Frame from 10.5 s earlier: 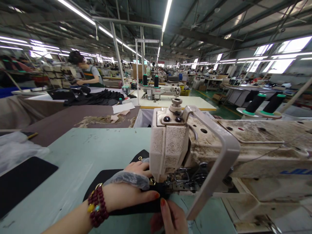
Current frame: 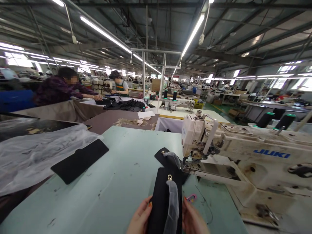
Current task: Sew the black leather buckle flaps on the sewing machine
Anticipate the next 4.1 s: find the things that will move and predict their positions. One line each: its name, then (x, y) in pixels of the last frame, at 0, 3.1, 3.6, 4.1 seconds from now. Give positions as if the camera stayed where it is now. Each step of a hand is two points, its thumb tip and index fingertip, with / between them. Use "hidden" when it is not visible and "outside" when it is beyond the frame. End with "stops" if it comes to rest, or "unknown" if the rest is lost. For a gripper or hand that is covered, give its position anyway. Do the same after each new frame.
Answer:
black leather flap with gold buckles and wrapped handle: (167, 205) (160, 154) (172, 158) (170, 159)
plain black leather panel: (80, 161) (162, 147) hidden hidden
left hand: (153, 203)/(156, 198) (160, 162)/(157, 159) (172, 156)/(171, 152) (172, 158)/(172, 155)

